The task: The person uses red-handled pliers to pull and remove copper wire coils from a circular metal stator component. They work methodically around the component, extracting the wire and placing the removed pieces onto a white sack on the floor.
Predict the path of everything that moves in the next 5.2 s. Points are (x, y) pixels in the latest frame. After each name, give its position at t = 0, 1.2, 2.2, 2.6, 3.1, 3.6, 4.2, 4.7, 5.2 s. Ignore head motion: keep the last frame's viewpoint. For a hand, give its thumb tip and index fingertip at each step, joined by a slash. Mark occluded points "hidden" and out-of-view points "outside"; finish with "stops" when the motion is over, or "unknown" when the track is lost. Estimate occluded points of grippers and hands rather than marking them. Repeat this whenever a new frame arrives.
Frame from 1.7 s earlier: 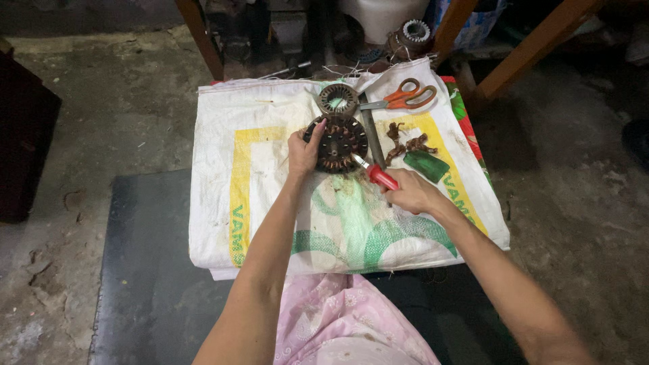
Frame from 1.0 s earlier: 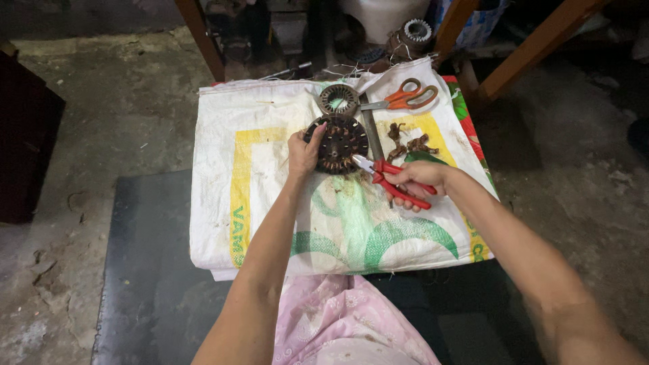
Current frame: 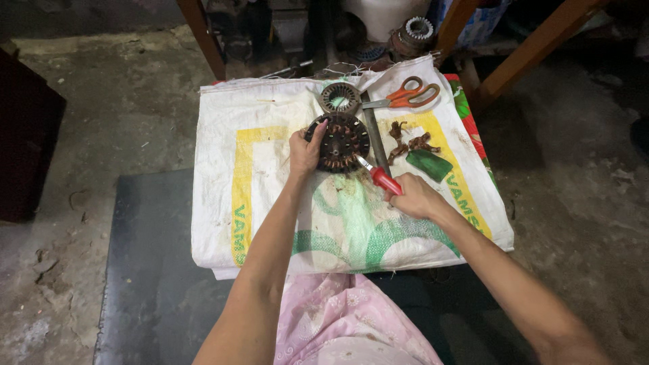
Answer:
red-handled pliers: (381, 177) (383, 172) (396, 163) (384, 175) (384, 174) (385, 175) (387, 174) (388, 175) (396, 165)
right hand: (395, 201)/(388, 199) (395, 188)/(393, 176) (401, 180)/(399, 178) (402, 193)/(401, 190) (403, 196)/(393, 193) (400, 192)/(395, 188) (377, 194)/(395, 195) (380, 200)/(398, 194) (403, 184)/(409, 184)

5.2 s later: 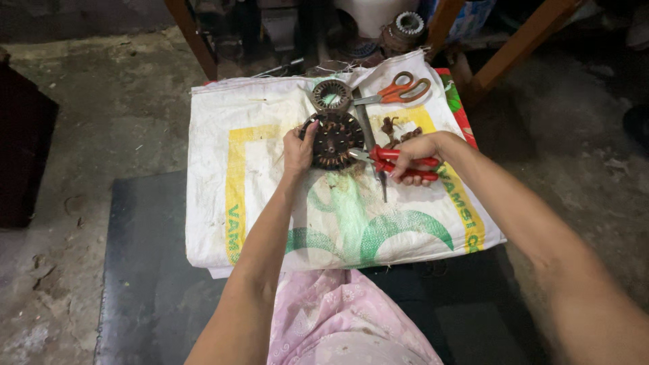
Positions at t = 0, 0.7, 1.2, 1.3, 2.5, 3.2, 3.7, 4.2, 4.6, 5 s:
red-handled pliers: (388, 161) (378, 172) stops
right hand: (395, 180)/(401, 180) (390, 190)/(384, 179) (397, 195)/(386, 190) (396, 195)/(385, 190) (392, 193)/(385, 189) (392, 186)/(389, 184) (370, 178)/(392, 190) (380, 170)/(388, 187) (398, 193)/(395, 180) (404, 194)/(390, 188)

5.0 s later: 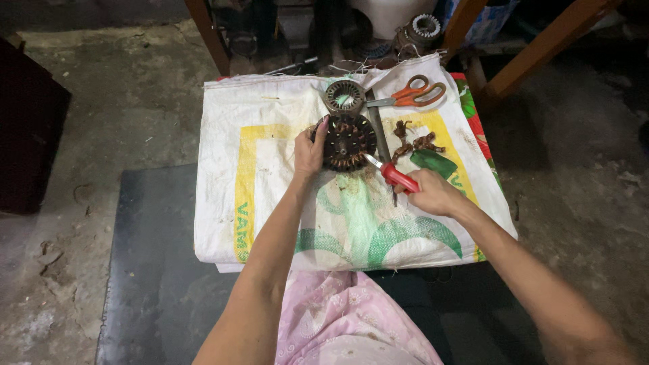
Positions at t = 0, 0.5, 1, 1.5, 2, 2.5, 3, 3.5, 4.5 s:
left hand: (325, 123)/(328, 128) (329, 125)/(324, 128) (330, 127)/(325, 130) (337, 130)/(322, 138) stops
right hand: (417, 199)/(402, 192) (408, 198)/(397, 191) (409, 186)/(400, 184) (393, 176)/(402, 176) (398, 174)/(409, 181) (395, 192)/(405, 187) (391, 192)/(402, 196) (396, 190)/(412, 197) (388, 188)/(409, 182)

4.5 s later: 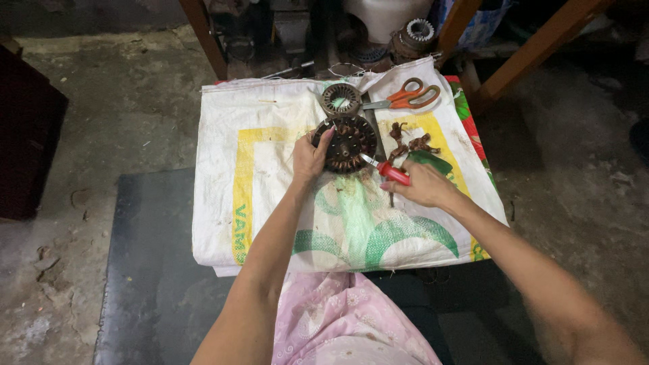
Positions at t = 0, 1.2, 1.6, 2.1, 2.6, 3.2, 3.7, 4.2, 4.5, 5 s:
right hand: (385, 189)/(406, 183) (398, 186)/(397, 185) (404, 192)/(402, 191) (402, 196)/(402, 194) (402, 193)/(404, 195) (379, 188)/(400, 188) (384, 200)/(394, 195) (399, 174)/(392, 203) (392, 187)/(393, 200) (399, 201)/(395, 200)

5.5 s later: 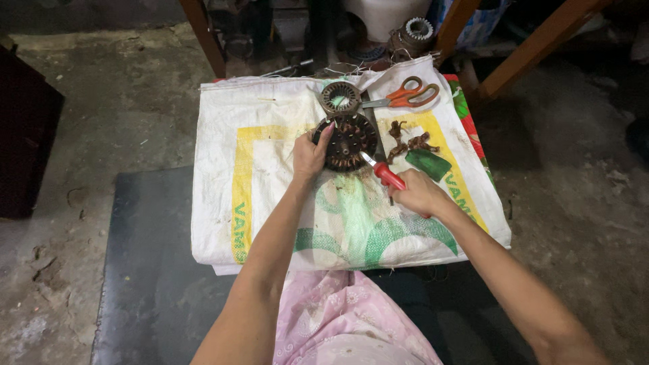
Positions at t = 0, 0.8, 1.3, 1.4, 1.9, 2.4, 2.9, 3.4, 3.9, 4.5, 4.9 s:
red-handled pliers: (386, 175) (395, 171) (398, 171) (399, 172) (388, 174) (391, 174) (399, 174) (400, 174) (395, 178) (391, 181) (385, 180)
right hand: (395, 195)/(395, 195) (386, 184)/(399, 190) (396, 177)/(401, 188) (395, 179)/(400, 191) (403, 190)/(403, 187) (401, 194)/(401, 193) (395, 186)/(399, 193) (404, 181)/(401, 193) (402, 188)/(399, 177) (411, 205)/(407, 203) (400, 201)/(401, 194)

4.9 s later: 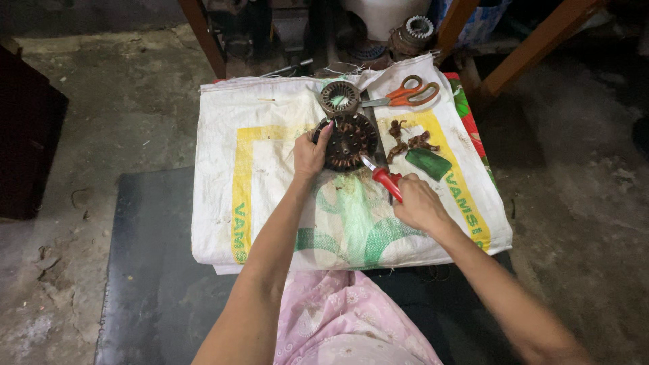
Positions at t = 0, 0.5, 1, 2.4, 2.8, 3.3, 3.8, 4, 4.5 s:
right hand: (400, 201)/(401, 193) (394, 202)/(401, 204) (403, 197)/(398, 193) (387, 190)/(401, 176) (392, 182)/(401, 191) (390, 183)/(397, 191) (384, 190)/(398, 197) (382, 190)/(398, 195) (380, 197)/(398, 196)

